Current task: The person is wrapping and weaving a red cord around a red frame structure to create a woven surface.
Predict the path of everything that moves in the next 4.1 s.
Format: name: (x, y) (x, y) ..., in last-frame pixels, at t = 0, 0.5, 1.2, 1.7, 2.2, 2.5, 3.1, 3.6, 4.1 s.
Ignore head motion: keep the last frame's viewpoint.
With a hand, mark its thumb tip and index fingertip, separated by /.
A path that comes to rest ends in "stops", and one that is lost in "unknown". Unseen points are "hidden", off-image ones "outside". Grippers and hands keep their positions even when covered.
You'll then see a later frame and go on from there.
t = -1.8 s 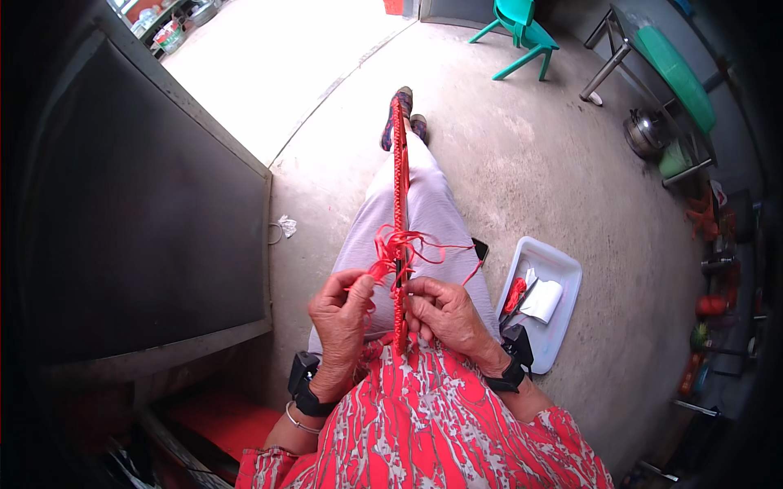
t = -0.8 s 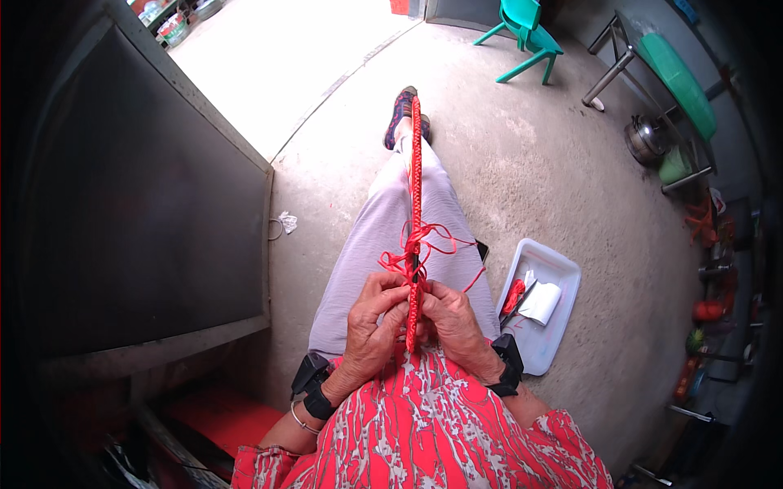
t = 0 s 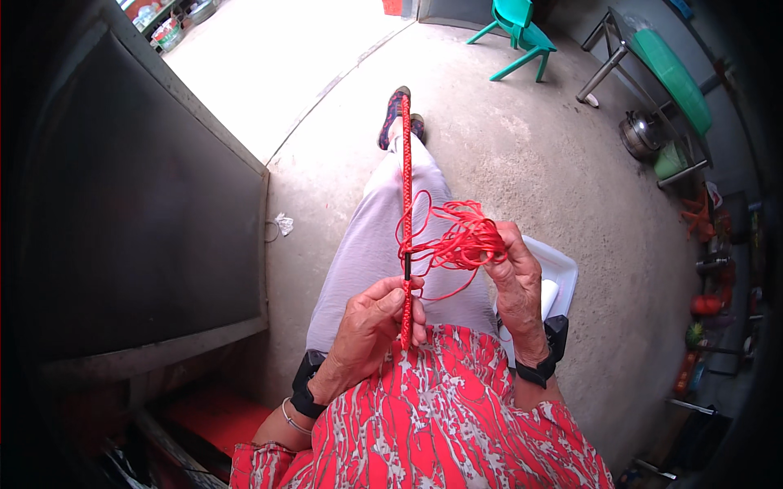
red cord-wrapped frame: (407, 218) (407, 217) (403, 217) (401, 218) (400, 217) (399, 216) (395, 220) stops
bundle of red cord: (471, 241) (510, 244) (458, 302) (480, 303) (516, 270) (476, 261) (453, 289) (485, 258) (457, 268)
right hand: (488, 251)/(477, 238) (543, 243)/(512, 253) (475, 285)/(434, 280) (482, 297)/(482, 290) (526, 264)/(531, 260) (450, 283)/(447, 271) (457, 287)/(446, 271) (488, 259)/(485, 256) (458, 273)/(438, 281)

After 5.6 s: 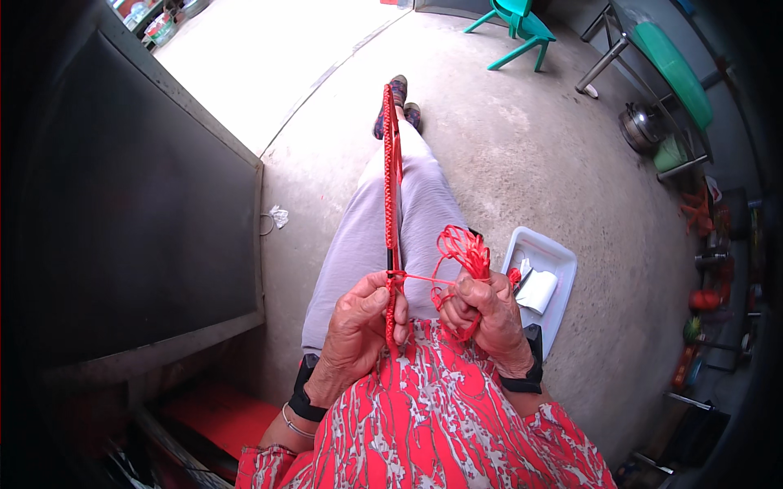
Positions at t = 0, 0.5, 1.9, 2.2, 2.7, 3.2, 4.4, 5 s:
red cord-wrapped frame: (391, 211) (406, 212) (386, 210) (380, 210) (389, 210) (376, 205) (395, 211) (396, 212)
bundle of red cord: (470, 263) (369, 328) (430, 300) (399, 294) (386, 286) (358, 271) (513, 273) (432, 285)
left hand: (382, 289)/(399, 277) (406, 299)/(406, 272) (365, 255)/(368, 262) (368, 270)/(373, 276) (369, 275)/(371, 282) (358, 281)/(358, 284) (379, 256)/(384, 265) (370, 261)/(375, 266)
right hand: (461, 281)/(472, 305) (375, 365)/(373, 353) (446, 315)/(438, 307) (396, 302)/(393, 279) (392, 290)/(395, 261) (375, 281)/(365, 257) (515, 265)/(511, 274) (425, 297)/(426, 293)

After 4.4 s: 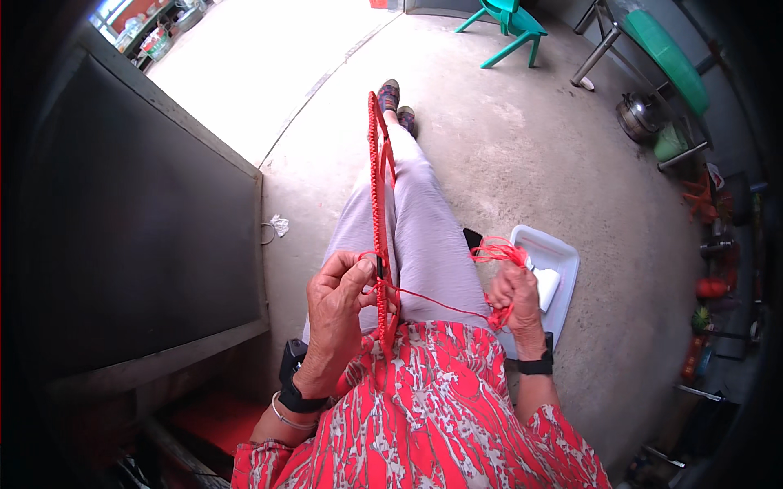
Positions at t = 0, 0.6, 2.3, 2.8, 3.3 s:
bundle of red cord: (507, 271) (424, 287) (442, 283) (463, 276) (554, 276)
left hand: (365, 262)/(371, 271) (356, 267)/(362, 271) (361, 278)/(366, 284) (360, 277)/(365, 283) (356, 273)/(380, 280)
right hand: (508, 264)/(504, 273) (417, 300)/(419, 296) (432, 297)/(433, 295) (456, 287)/(455, 296) (563, 280)/(566, 303)

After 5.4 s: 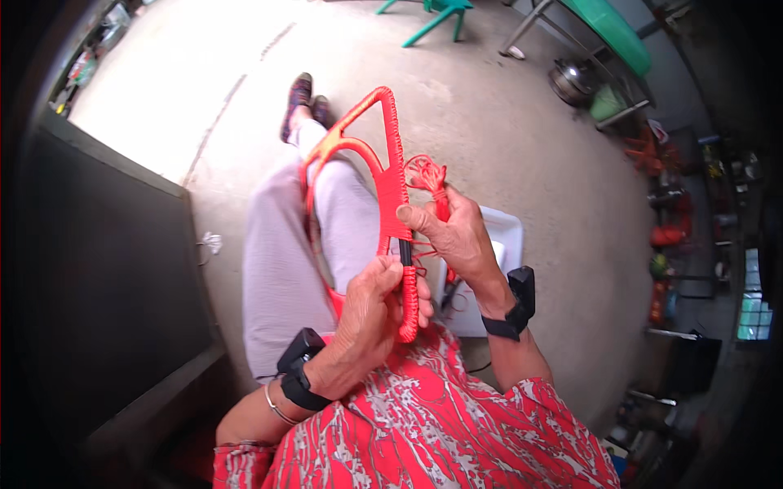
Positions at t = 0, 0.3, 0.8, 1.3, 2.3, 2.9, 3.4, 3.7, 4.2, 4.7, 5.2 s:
red cord-wrapped frame: (391, 202) (426, 214) (423, 218) (418, 221) (421, 224) (354, 215) (356, 213) (357, 211) (355, 212) (353, 212) (348, 213)
bundle of red cord: (433, 189) (457, 215) (451, 213) (444, 216) (451, 222) (414, 275) (413, 277) (413, 278) stops
left hand: (397, 262)/(409, 267) (422, 273)/(433, 278) (434, 277)/(448, 291) (425, 287)/(437, 302) (423, 293)/(433, 303) (353, 283)/(385, 278) (359, 294)/(382, 279) (362, 293)/(383, 281) (363, 297)/(382, 284) (362, 299)/(383, 288) (363, 318)/(387, 288)
right hand: (407, 207)/(410, 204) (441, 222)/(434, 231) (423, 229)/(428, 221) (416, 230)/(421, 220) (429, 232)/(433, 221) (403, 311)/(389, 298) (405, 302)/(397, 300) (405, 303)/(396, 300) (411, 308)/(399, 305) (410, 309)/(401, 306) (405, 313)/(401, 307)

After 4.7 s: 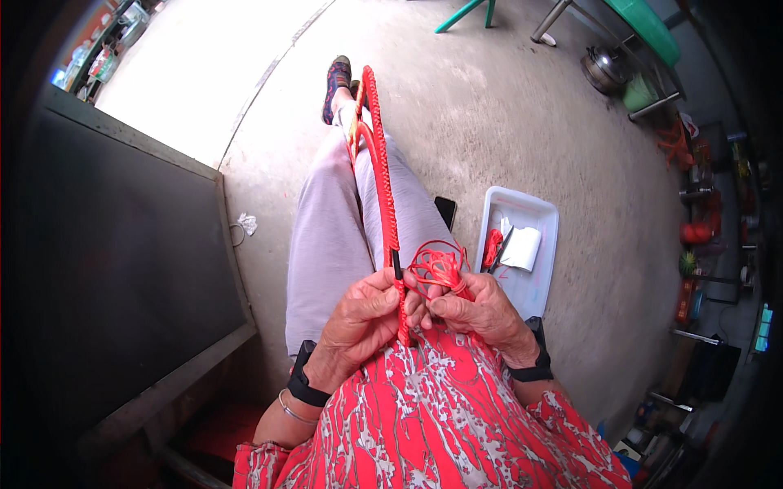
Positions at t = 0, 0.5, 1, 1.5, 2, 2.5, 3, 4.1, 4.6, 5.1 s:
red cord-wrapped frame: (387, 208) (382, 208) (356, 213) (356, 213) (356, 213) (363, 212) (388, 214) (389, 206) (403, 204) (428, 201)
bundle of red cord: (445, 273) (445, 276) (474, 186) (341, 231) (347, 252) (368, 253) (391, 253) (467, 244) (470, 293) (512, 253)
left hand: (394, 292)/(415, 281) (395, 310)/(419, 281) (345, 287)/(360, 258) (314, 242)/(317, 229) (317, 262)/(322, 252) (354, 259)/(355, 254) (387, 272)/(386, 264) (395, 281)/(408, 273) (406, 276)/(414, 270) (434, 270)/(446, 268)
right hand: (441, 302)/(432, 298) (435, 305)/(432, 299) (475, 217)/(469, 202) (396, 243)/(384, 218) (415, 274)/(411, 267) (385, 284)/(381, 256) (405, 283)/(403, 253) (499, 256)/(507, 238) (497, 293)/(464, 267) (539, 243)/(530, 236)

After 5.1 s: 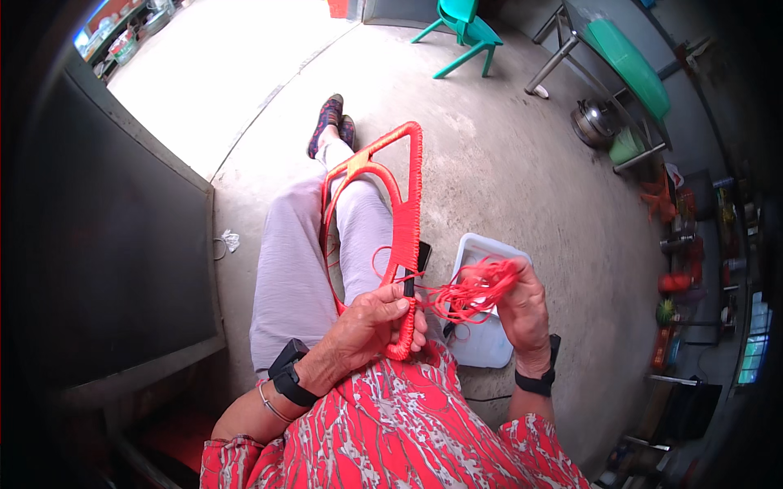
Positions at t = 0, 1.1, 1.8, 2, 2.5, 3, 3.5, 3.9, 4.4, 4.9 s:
red cord-wrapped frame: (406, 235) (402, 233) (413, 242) (414, 243) (413, 249) (366, 242) (346, 242) (340, 242) (332, 249) (351, 244)
bundle of red cord: (482, 287) (456, 298) (500, 332) (505, 338) (487, 331) (465, 281) (372, 333) (339, 308) (332, 301) (592, 336)
left hand: (407, 300)/(418, 300) (407, 314)/(410, 302) (419, 325)/(422, 311) (415, 318)/(419, 311) (411, 320)/(426, 325) (378, 309)/(375, 299) (329, 302)/(334, 301) (324, 305)/(322, 310) (307, 306)/(309, 310) (343, 309)/(361, 309)
right hand: (508, 278)/(499, 273) (441, 307)/(443, 328) (469, 353)/(466, 359) (476, 353)/(477, 364) (452, 359)/(457, 368) (442, 303)/(442, 288) (388, 336)/(387, 328) (361, 318)/(358, 293) (359, 312)/(347, 297) (601, 320)/(601, 328)

